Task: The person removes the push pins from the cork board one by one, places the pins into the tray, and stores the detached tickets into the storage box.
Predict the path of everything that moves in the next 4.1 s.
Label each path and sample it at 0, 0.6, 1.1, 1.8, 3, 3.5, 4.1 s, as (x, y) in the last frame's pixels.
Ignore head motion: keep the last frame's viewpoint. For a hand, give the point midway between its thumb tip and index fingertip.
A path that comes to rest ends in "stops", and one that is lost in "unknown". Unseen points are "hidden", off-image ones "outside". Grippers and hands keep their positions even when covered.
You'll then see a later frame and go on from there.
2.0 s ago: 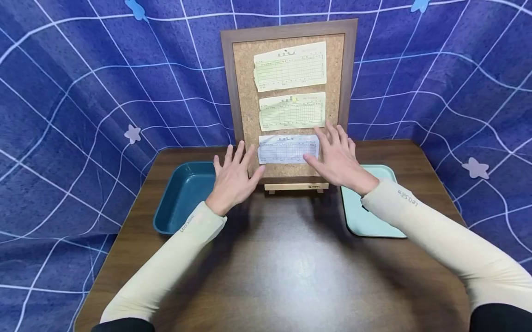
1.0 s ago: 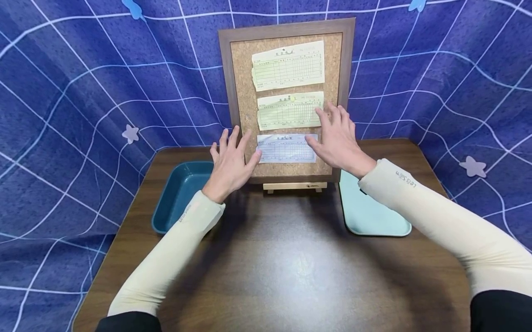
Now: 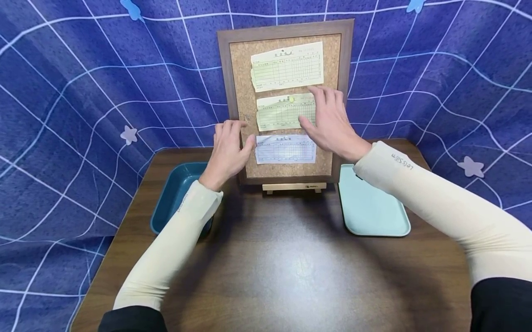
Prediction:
left hand: (245, 130) (246, 123) (246, 114) (249, 101) (243, 83) (244, 77) (246, 76)
right hand: (300, 101) (297, 96) (293, 95) (299, 84) (294, 59) (288, 55) (285, 54)

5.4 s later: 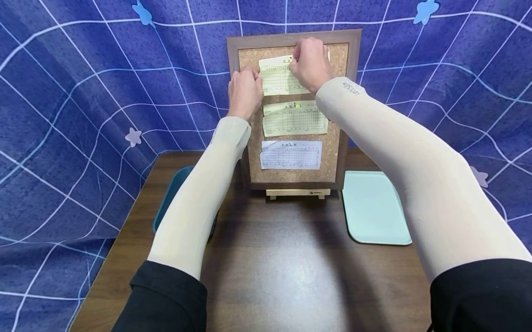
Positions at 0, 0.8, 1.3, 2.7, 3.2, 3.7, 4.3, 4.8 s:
pale green paper ticket: (285, 76) (287, 74) (287, 70) (273, 71) (266, 74) (257, 73) (249, 77) (244, 78)
left hand: (252, 78) (252, 75) (247, 74) (230, 76) (222, 77) (212, 77) (205, 78) (199, 80)
right hand: (290, 60) (294, 62) (305, 61) (325, 63) (330, 64) (339, 66) (339, 75) (341, 79)

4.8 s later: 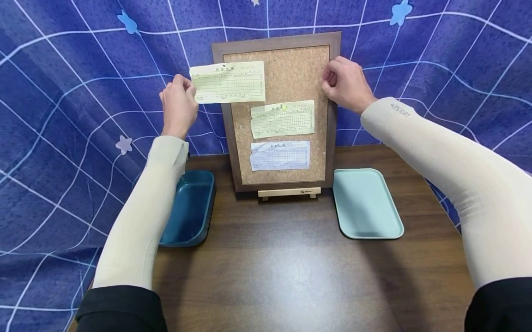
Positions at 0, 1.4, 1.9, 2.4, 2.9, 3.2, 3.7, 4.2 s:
pale green paper ticket: (228, 82) (202, 92) (191, 98) (184, 103) (174, 112) (172, 118) (172, 131) (174, 147)
left hand: (185, 86) (159, 96) (147, 102) (139, 109) (130, 118) (128, 125) (130, 138) (133, 154)
right hand: (323, 80) (336, 90) (343, 94) (346, 98) (348, 103) (347, 106) (346, 110) (349, 117)

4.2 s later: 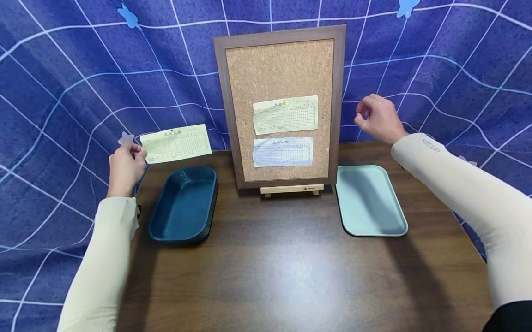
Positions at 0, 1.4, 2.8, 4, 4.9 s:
pale green paper ticket: (175, 144) (181, 177) (185, 192) (189, 195) (190, 194)
left hand: (135, 151) (144, 173) (153, 187) (166, 201) (168, 207)
right hand: (354, 114) (352, 130) (354, 140) (352, 158) (348, 173)

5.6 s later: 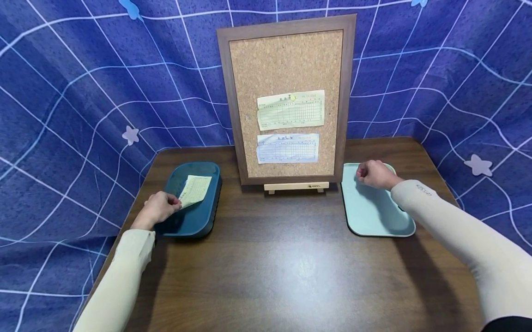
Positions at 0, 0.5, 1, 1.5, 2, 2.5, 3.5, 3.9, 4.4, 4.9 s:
left hand: (174, 206) (175, 206) (175, 202) (176, 195) (184, 184) (192, 181) (207, 164) (216, 155) (222, 144) (233, 135)
right hand: (354, 179) (354, 182) (354, 183) (358, 174) (357, 161) (356, 156) (339, 146) (336, 142) (328, 136) (325, 131)

